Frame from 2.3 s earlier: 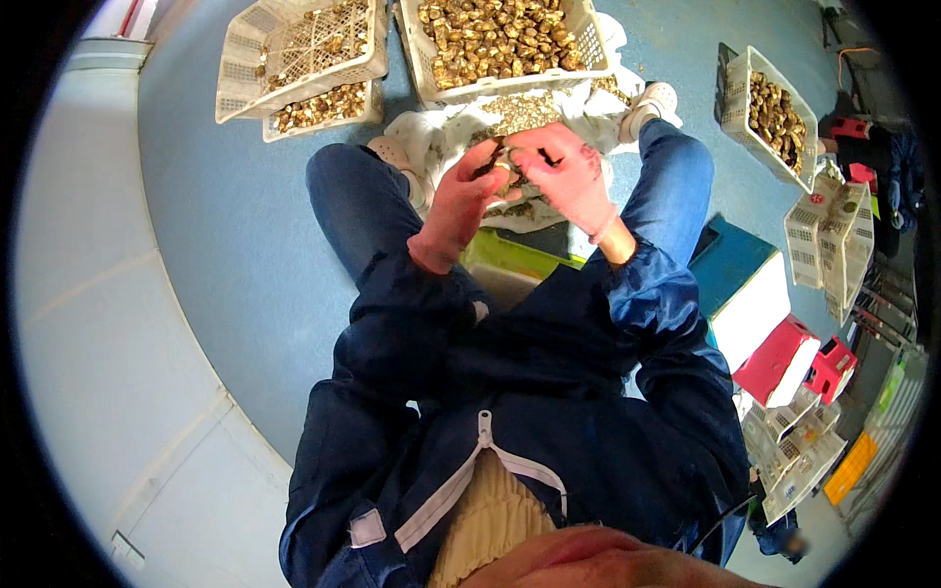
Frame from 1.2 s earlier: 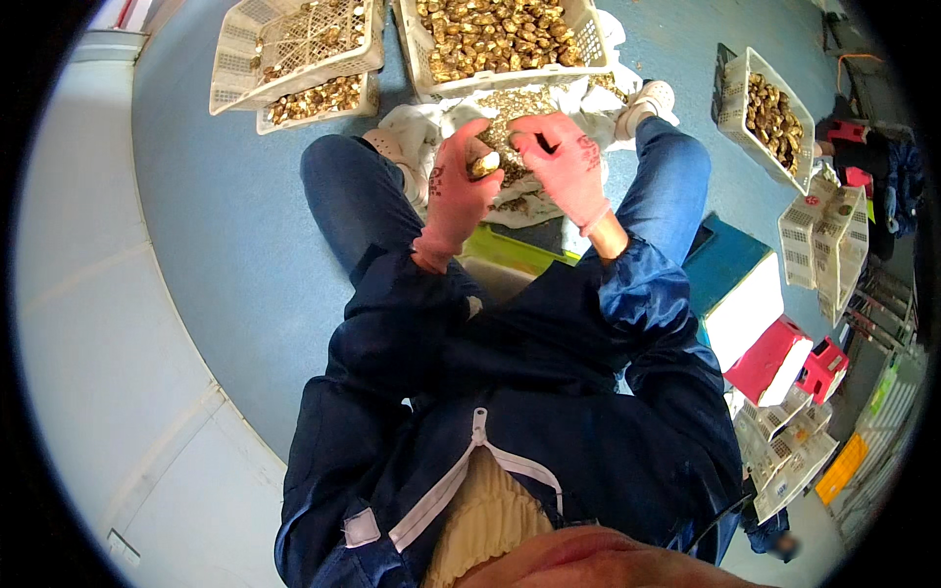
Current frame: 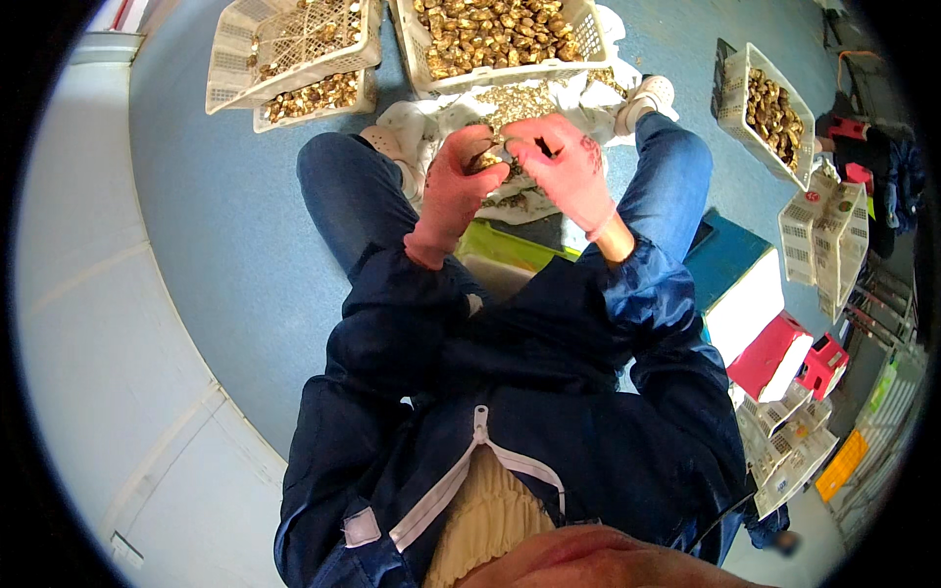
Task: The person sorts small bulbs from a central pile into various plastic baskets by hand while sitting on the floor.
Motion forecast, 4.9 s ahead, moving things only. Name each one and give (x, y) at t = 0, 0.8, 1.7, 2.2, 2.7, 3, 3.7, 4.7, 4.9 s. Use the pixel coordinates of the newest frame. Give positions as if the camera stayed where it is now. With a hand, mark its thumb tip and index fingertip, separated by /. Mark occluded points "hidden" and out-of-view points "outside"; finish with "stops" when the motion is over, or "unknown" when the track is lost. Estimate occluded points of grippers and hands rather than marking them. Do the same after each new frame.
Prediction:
small brown bulb: (484, 159) (278, 19) hidden hidden hidden hidden hidden hidden hidden
small brown bulb: hidden hidden hidden (487, 57) (510, 133) (517, 136) (511, 148) stops
small metal scraping blade: (501, 141) (538, 141) (516, 138) (540, 118) (530, 143) (552, 132) (529, 134) (532, 127) (524, 127)
left hand: (505, 172)/(493, 134) (289, 17)/(276, 11) (434, 39)/(435, 30) (487, 57)/(490, 54) (526, 161)/(523, 116) (524, 169)/(530, 126) (510, 148)/(526, 131) (509, 143)/(522, 130) (505, 141)/(516, 131)
right hand: (519, 150)/(512, 135) (547, 139)/(544, 125) (524, 152)/(519, 135) (552, 122)/(549, 104) (542, 141)/(538, 121) (565, 131)/(561, 109) (542, 133)/(536, 108) (544, 128)/(536, 111) (537, 128)/(527, 111)

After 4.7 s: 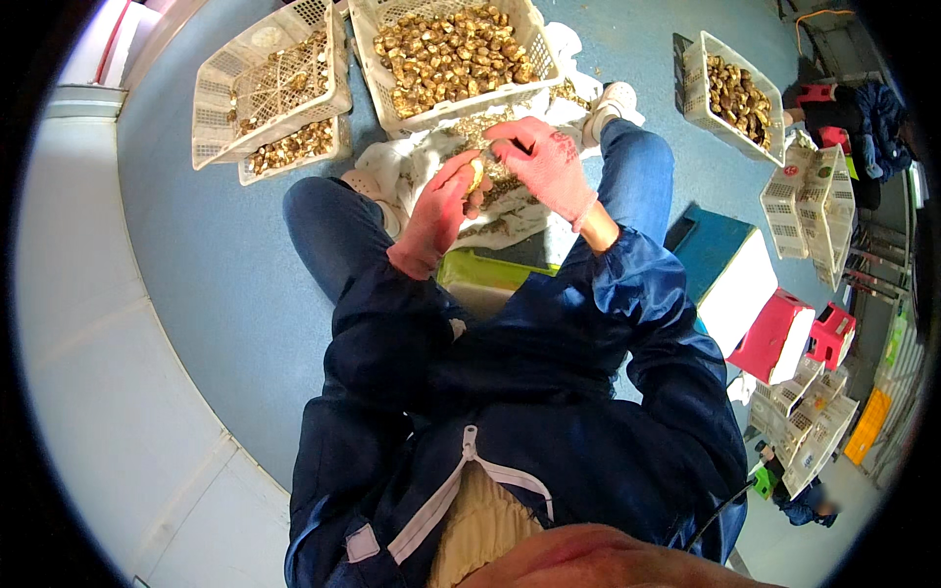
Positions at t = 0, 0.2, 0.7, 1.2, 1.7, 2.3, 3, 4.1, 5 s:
small metal scraping blade: (488, 153) (481, 154) (483, 154) (487, 154) (491, 151) (476, 170) (488, 156) (476, 166) (493, 152)

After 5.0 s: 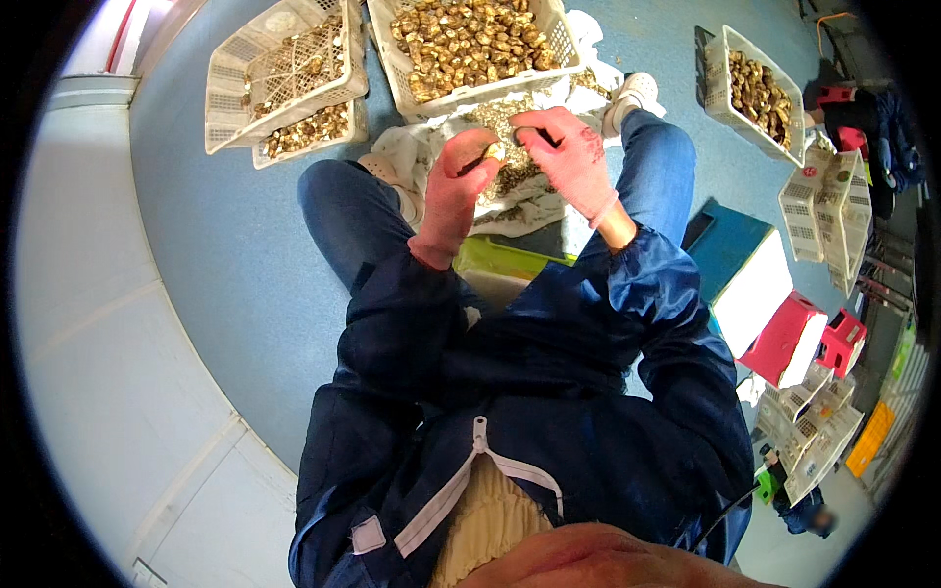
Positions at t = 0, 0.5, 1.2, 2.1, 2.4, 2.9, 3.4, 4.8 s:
left hand: (493, 163)/(489, 138) (495, 168)/(483, 136) (495, 166)/(482, 137) (485, 159)/(482, 135) (491, 163)/(487, 138) (490, 163)/(484, 136) (474, 149)/(489, 133) (416, 68)/(425, 63)

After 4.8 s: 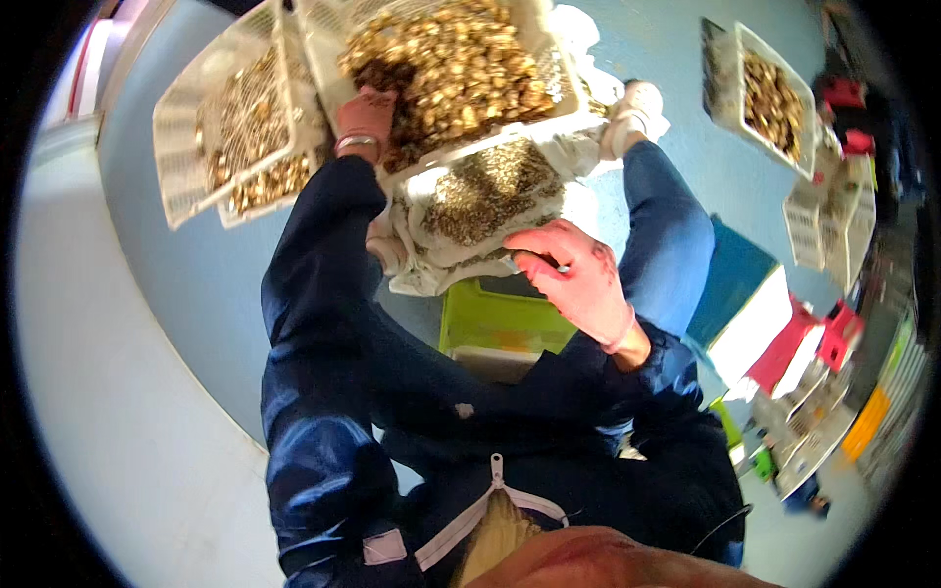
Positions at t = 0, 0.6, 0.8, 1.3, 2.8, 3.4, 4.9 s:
small brown bulb: hidden hidden hidden hidden (444, 122) (488, 246) (475, 257)
small metal scraping blade: (510, 263) (534, 225) (515, 227) (476, 241) (541, 204) (507, 245) (490, 261)
left hand: (377, 104)/(387, 93) (370, 103)/(383, 90) (362, 114)/(372, 95) (357, 108)/(357, 87) (454, 135)/(452, 133) (484, 260)/(499, 231) (490, 270)/(484, 236)
right hand: (521, 262)/(509, 245) (543, 223)/(533, 205) (524, 225)/(520, 207) (488, 246)/(482, 227) (559, 203)/(550, 181) (521, 244)/(509, 219) (507, 256)/(494, 243)

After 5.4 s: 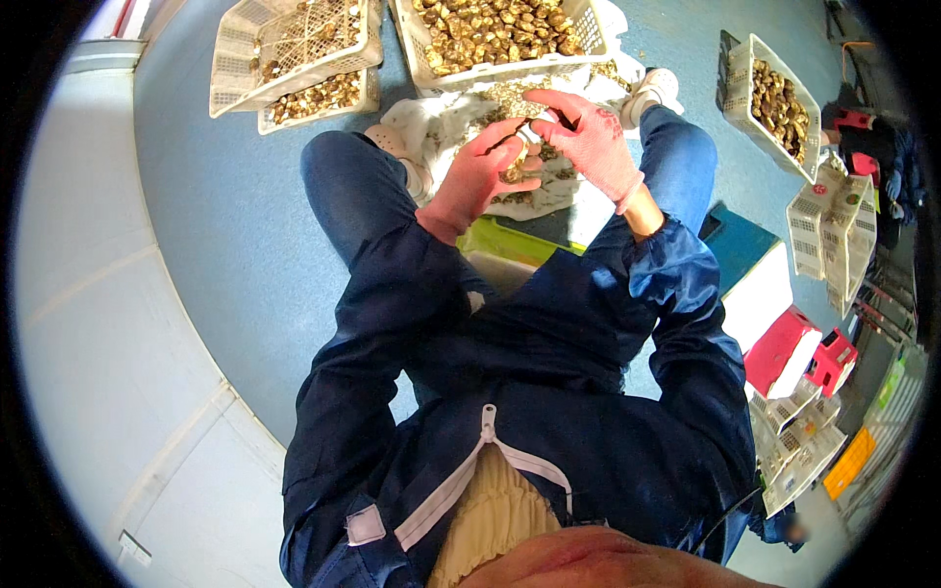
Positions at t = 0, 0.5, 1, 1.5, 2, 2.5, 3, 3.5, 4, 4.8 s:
left hand: (524, 148)/(532, 126) (525, 155)/(533, 140) (526, 160)/(524, 142) (521, 158)/(516, 140) (519, 157)/(510, 137) (515, 154)/(509, 131) (517, 155)/(512, 134) (518, 145)/(530, 135) (520, 158)/(527, 141) (509, 152)/(508, 108)
right hand: (541, 126)/(532, 111) (549, 131)/(538, 124) (545, 134)/(538, 127) (534, 136)/(526, 128) (530, 137)/(521, 128) (531, 127)/(525, 120) (531, 130)/(520, 119) (533, 127)/(525, 113) (536, 126)/(527, 120) (525, 133)/(516, 122)

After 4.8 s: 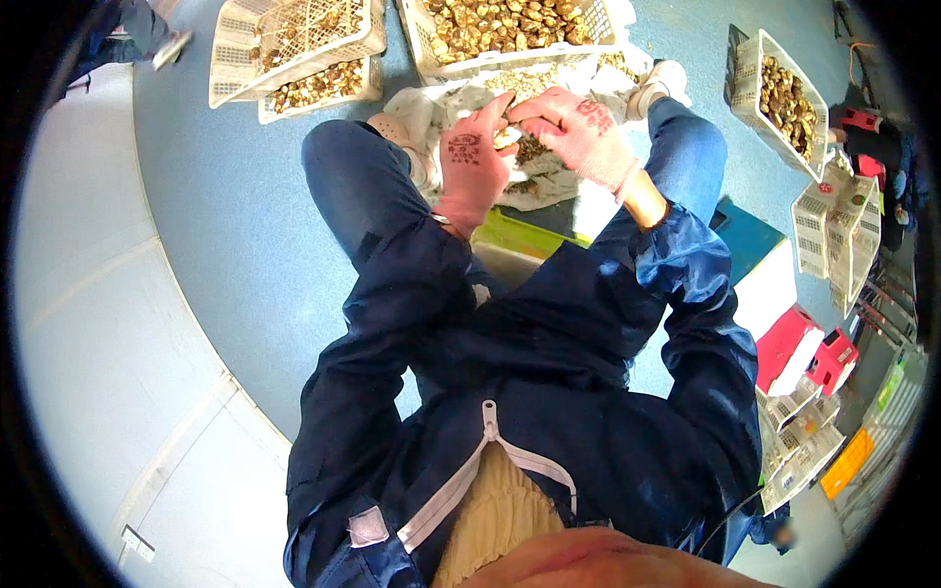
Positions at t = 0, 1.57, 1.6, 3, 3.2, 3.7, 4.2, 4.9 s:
small brown bulb: (506, 137) (509, 128) (507, 128) (501, 123) stops
small metal scraping blade: (516, 128) (532, 116) (523, 122) (519, 117) (516, 116) (528, 103) (515, 114) (516, 110)
left hand: (514, 143)/(514, 98) (518, 142)/(513, 118) (518, 142)/(513, 120) (510, 133)/(520, 122) (506, 132)/(514, 118) (506, 130)/(509, 110) (503, 127)/(504, 112) (506, 123)/(517, 111)
right hand: (530, 124)/(521, 113) (542, 115)/(531, 106) (541, 117)/(530, 109) (530, 110)/(520, 101) (527, 109)/(517, 98) (539, 98)/(527, 86) (527, 107)/(516, 97) (530, 102)/(518, 90)

